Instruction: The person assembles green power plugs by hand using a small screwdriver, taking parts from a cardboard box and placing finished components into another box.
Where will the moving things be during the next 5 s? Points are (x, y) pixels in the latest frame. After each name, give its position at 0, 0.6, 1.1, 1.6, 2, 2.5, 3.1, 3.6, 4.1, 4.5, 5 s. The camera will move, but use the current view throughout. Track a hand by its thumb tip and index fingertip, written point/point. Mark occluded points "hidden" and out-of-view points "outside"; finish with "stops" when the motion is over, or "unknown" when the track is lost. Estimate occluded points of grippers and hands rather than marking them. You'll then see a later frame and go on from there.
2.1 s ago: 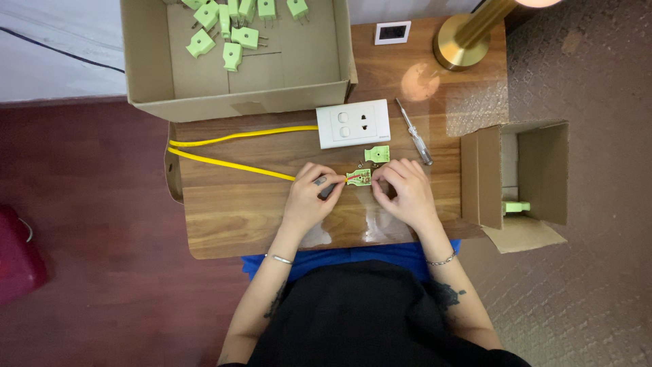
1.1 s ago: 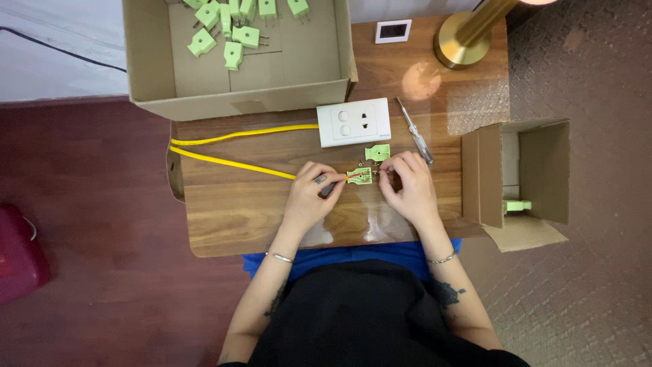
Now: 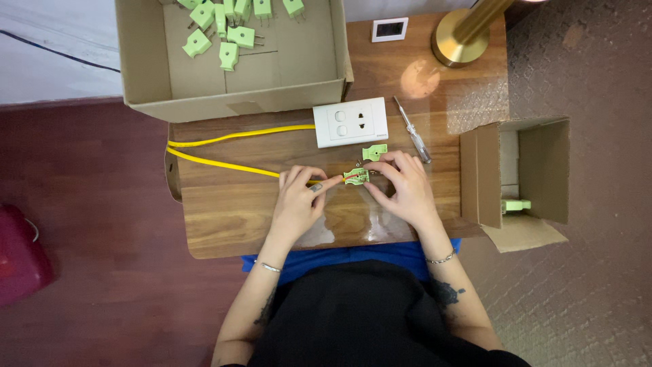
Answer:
left hand: (321, 190)/(338, 182) (320, 170)/(329, 168) (335, 161)/(345, 156) (325, 161)/(336, 155) (347, 178)/(348, 166) (355, 186)/(352, 170) stops
right hand: (366, 184)/(367, 168) (366, 184)/(368, 168) (366, 184)/(368, 168) (367, 183)/(368, 168) (367, 184)/(368, 168) (371, 179)/(370, 168) (382, 177)/(381, 173) (380, 172)/(380, 171) (373, 179)/(374, 178) (373, 179)/(374, 178) (377, 170)/(373, 167)

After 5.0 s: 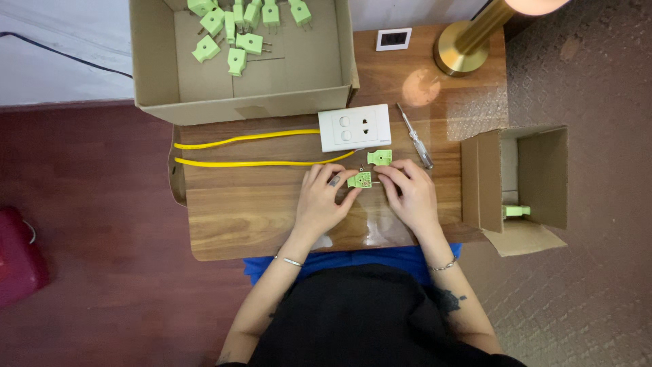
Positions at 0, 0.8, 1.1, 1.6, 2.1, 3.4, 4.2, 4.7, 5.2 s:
right hand: (380, 174)/(376, 171) (387, 173)/(386, 171) (386, 173)/(386, 172) (378, 173)/(377, 175) (376, 175)/(377, 175) (389, 168)/(378, 159) (388, 166)/(386, 154) (388, 165)/(388, 153) (385, 170)/(391, 154)

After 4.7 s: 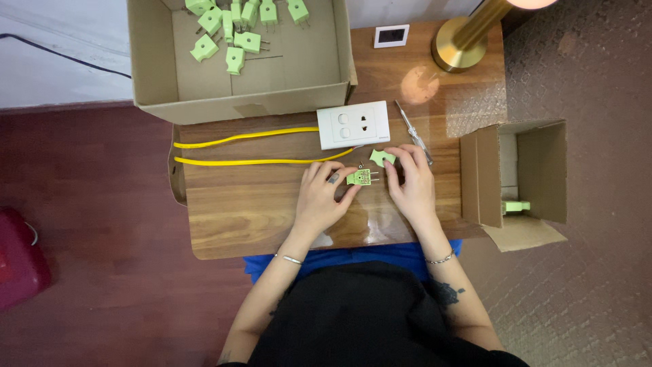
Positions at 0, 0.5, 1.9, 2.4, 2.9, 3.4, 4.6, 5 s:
green plug cover: (382, 158) (383, 159) (360, 177) (360, 177) (359, 178) (358, 177) hidden hidden
left hand: (358, 186)/(355, 171) (358, 187)/(355, 170) (355, 190)/(355, 165) (355, 189)/(355, 165) (356, 188)/(355, 167) (355, 184)/(353, 175) (364, 187)/(360, 169) (348, 177)/(348, 171)
right hand: (387, 162)/(387, 150) (384, 168)/(390, 151) (362, 187)/(362, 170) (362, 187)/(361, 169) (363, 187)/(361, 170) stops

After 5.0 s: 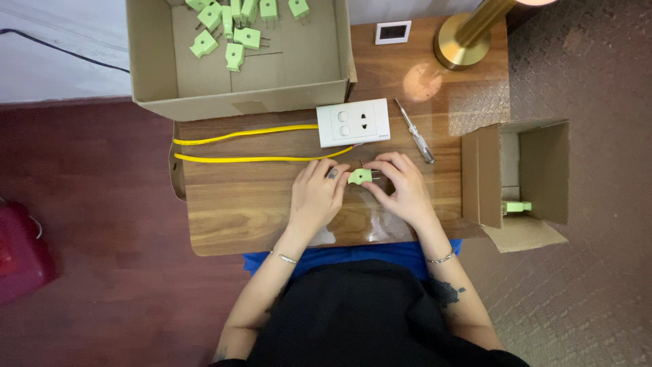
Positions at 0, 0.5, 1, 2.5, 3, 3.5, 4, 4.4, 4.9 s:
green plug base: (360, 176) (359, 176) (360, 176) (362, 176) (361, 176) (357, 170) (353, 160) stops
green plug cover: hidden hidden hidden hidden hidden (359, 171) (353, 160) stops
left hand: (347, 175)/(347, 169) (343, 172)/(340, 168) (341, 170)/(340, 170) (358, 183)/(357, 178) (348, 185)/(358, 176) (356, 181)/(355, 167) (351, 171)/(350, 159) stops
right hand: (364, 184)/(366, 167) (363, 183)/(366, 167) (362, 184)/(366, 167) (362, 184)/(365, 166) (363, 183)/(364, 167) (374, 174)/(377, 150) (366, 168)/(368, 161) (367, 165)/(368, 162) (365, 168)/(365, 167)

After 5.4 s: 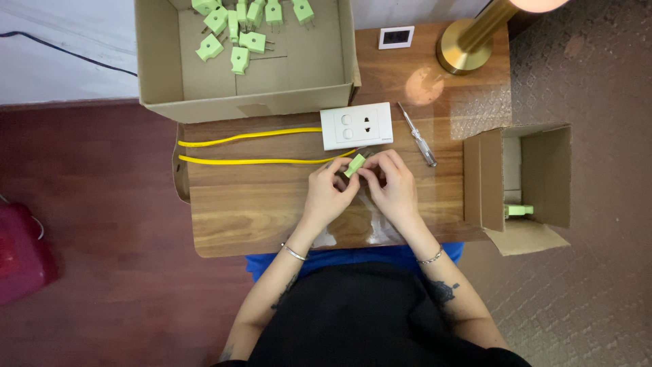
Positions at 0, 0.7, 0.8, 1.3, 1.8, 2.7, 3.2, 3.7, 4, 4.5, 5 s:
clear-handled screwdriver: (418, 135) (416, 135) (416, 134) (424, 146) (394, 182) (387, 184) stops
right hand: (359, 169)/(366, 169) (414, 153)/(427, 139) (416, 152)/(430, 145) (430, 158)/(437, 155) (406, 196)/(406, 191) (397, 195)/(396, 179) (393, 192)/(395, 183) (395, 193)/(397, 189) (396, 195)/(395, 185) (392, 193)/(395, 170) (391, 191)/(394, 173)

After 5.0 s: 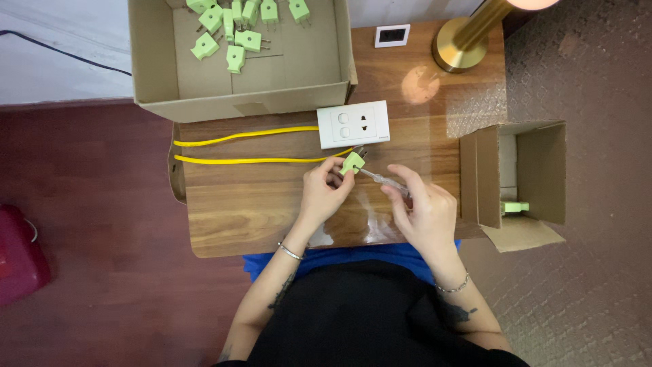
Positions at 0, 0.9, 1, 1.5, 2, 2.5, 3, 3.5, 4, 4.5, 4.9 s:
clear-handled screwdriver: (382, 179) (380, 179) (380, 179) (382, 179) (382, 180) (379, 177) (379, 178) (380, 177) (375, 179) (375, 180) (399, 174)
right hand: (389, 188)/(391, 170) (381, 190)/(387, 169) (386, 194)/(387, 172) (387, 183)/(389, 169) (390, 192)/(394, 182) (386, 189)/(390, 180) (382, 182)/(398, 186) (386, 188)/(389, 181) (377, 183)/(387, 184) (378, 185)/(388, 187) (409, 180)/(414, 176)

